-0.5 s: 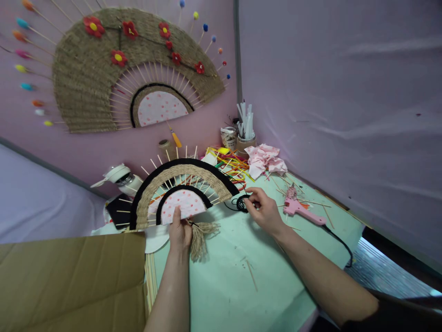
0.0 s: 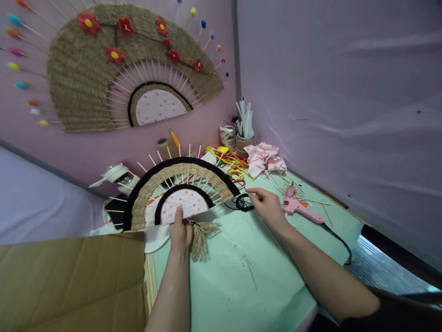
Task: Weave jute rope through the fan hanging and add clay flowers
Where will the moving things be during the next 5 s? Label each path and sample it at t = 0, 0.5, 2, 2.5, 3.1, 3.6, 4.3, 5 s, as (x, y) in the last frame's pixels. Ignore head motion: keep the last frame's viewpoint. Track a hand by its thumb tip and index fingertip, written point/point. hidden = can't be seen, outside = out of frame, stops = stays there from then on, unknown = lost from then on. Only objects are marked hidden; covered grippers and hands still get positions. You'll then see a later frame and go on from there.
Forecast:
semicircular jute fan with black border: (182, 184) (183, 184) (184, 190) (189, 190) (186, 189) (187, 189) (191, 194) (192, 209)
black yarn strand: (244, 196) (243, 199) (244, 200) (245, 201) (242, 202) (243, 202) (249, 203) (244, 211)
left hand: (180, 205)/(177, 201) (178, 206)/(176, 202) (176, 207)/(175, 203) (180, 207)/(181, 202) (176, 208)/(177, 203) (176, 208)/(177, 202) (180, 209)/(180, 203) (175, 222)/(177, 214)
right hand: (249, 193)/(245, 192) (244, 197)/(242, 198) (246, 198)/(247, 202) (237, 213)/(243, 215) (238, 210)/(242, 214) (236, 213)/(241, 214) (253, 197)/(252, 200) (244, 208)/(243, 211)

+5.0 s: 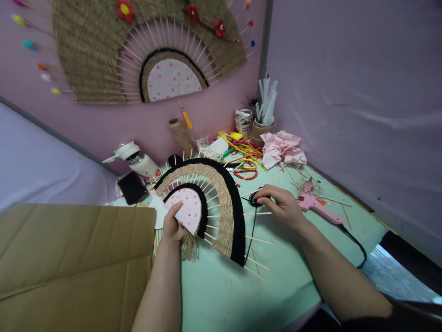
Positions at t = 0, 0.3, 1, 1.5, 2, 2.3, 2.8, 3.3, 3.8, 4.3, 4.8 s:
semicircular jute fan with black border: (200, 193) (208, 197) (206, 197) (206, 200) (209, 202) (209, 202) (209, 211) (210, 211) (213, 220) (215, 224) (216, 224)
black yarn strand: (256, 201) (257, 195) (263, 195) (256, 196) (251, 198) (254, 196) (261, 194) (254, 197) (254, 197) (263, 191) (257, 196)
left hand: (183, 203)/(185, 196) (188, 206)/(191, 196) (186, 207)/(187, 201) (186, 211)/(187, 204) (187, 207)/(190, 202) (188, 207)/(190, 200) (188, 209)/(191, 203) (188, 210)/(191, 203) (191, 212)/(194, 207) stops
right hand: (257, 198)/(255, 201) (251, 203)/(249, 206) (267, 188)/(265, 189) (259, 191)/(258, 195) (254, 197)/(252, 200) (258, 192)/(256, 195) (265, 190)/(261, 190) (257, 193)/(257, 197) (258, 193)/(258, 196) (267, 186)/(263, 187) (257, 192)/(260, 196)

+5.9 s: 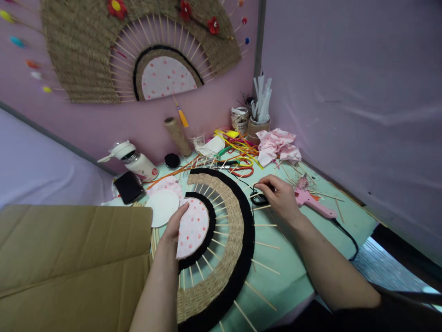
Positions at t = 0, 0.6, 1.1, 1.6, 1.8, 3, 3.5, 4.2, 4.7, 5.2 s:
semicircular jute fan with black border: (214, 231) (215, 236) (218, 237) (219, 236) (217, 234) (214, 230) (219, 232) (227, 236) (229, 236) (225, 232)
black yarn strand: (254, 193) (257, 191) (251, 192) (253, 188) (250, 179) (219, 167) (217, 164) (219, 151) (220, 156) (212, 164)
left hand: (190, 206)/(196, 204) (191, 209)/(199, 208) (194, 210)/(198, 209) (195, 209)/(200, 207) (193, 207)/(199, 207) (190, 210)/(194, 207) (193, 212)/(194, 211) (198, 216)/(206, 216) (199, 218)/(207, 217) (193, 215)/(201, 215)
right hand: (257, 184)/(259, 188) (257, 183)/(256, 185) (252, 189)/(251, 195) (253, 180)/(250, 184) (249, 174)/(249, 176) (218, 170)/(226, 170) (217, 165)/(221, 165) (222, 151)/(223, 147) (220, 153)/(223, 151) (208, 169)/(212, 170)

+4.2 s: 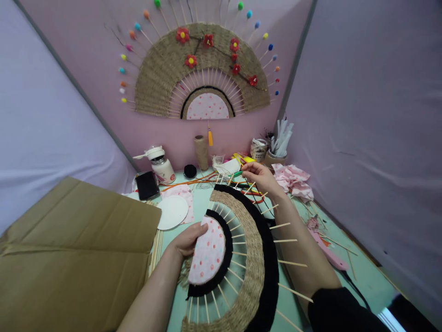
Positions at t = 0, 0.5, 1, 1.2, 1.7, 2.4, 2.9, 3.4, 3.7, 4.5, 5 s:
semicircular jute fan with black border: (231, 255) (233, 256) (229, 250) (225, 245) (220, 250) (229, 262) (233, 265) (237, 271) (238, 270) (230, 261) (231, 261)
black yarn strand: (240, 172) (239, 177) (230, 182) (233, 182) (238, 180) (239, 179) (231, 186) (242, 183) (244, 182) (238, 184) (236, 186)
left hand: (208, 227)/(213, 230) (208, 229)/(215, 230) (203, 225)/(209, 227) (202, 220)/(207, 220) (206, 218)/(210, 223) (213, 227)/(218, 229) (216, 230)/(223, 232) (222, 234)/(227, 240) (222, 234)/(227, 239) (213, 227)/(219, 230) (213, 227)/(219, 227)
right hand: (242, 173)/(243, 170) (240, 174)/(242, 173) (226, 185)/(229, 187) (232, 182)/(233, 185) (237, 177)/(238, 178) (240, 176)/(241, 178) (230, 184)/(232, 187) (240, 180)/(244, 182) (243, 179)/(247, 180) (240, 184)/(236, 183) (237, 188)/(236, 190)

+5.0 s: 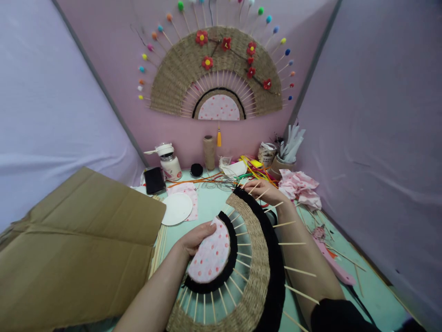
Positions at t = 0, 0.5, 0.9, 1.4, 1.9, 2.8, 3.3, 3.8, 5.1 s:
semicircular jute fan with black border: (233, 262) (233, 260) (233, 260) (233, 259) (233, 259) (233, 258) (231, 253) (231, 253) (230, 250)
black yarn strand: (242, 187) (245, 186) (250, 184) (250, 187) (259, 180) (258, 176) (254, 180) (245, 182) (247, 186)
left hand: (217, 226)/(223, 227) (216, 226)/(221, 225) (216, 226)/(220, 226) (216, 226)/(219, 226) (216, 226)/(220, 226) (217, 224)/(219, 225) (214, 220)/(216, 220) stops
right hand: (244, 190)/(242, 191) (247, 190)/(245, 189) (251, 184)/(250, 184) (251, 189)/(249, 191) (261, 179)/(258, 178) (262, 177)/(259, 173) (257, 182)/(254, 180) (248, 190)/(239, 181) (250, 189)/(243, 187)

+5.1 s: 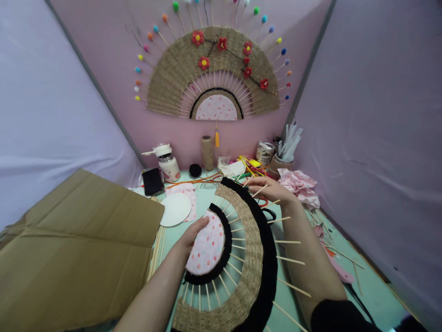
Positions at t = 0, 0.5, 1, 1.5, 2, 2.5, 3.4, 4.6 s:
semicircular jute fan with black border: (229, 250) (229, 244) (231, 243) (230, 242) (228, 235) (229, 234) (228, 230) (226, 224)
black yarn strand: (245, 185) (249, 184) (257, 178) (260, 180) (248, 186) (247, 185) (260, 185) (252, 190)
left hand: (210, 219)/(215, 221) (209, 217)/(214, 217) (211, 217)/(215, 216) (210, 216)/(214, 215) (205, 212)/(214, 214) (204, 212)/(213, 213) (204, 211)/(211, 210) (201, 208)/(208, 207)
right hand: (248, 189)/(241, 186) (253, 187)/(247, 185) (259, 180)/(257, 177) (262, 179)/(258, 179) (254, 186)/(248, 187) (251, 189)/(244, 187) (260, 184)/(255, 183) (252, 195)/(249, 195)

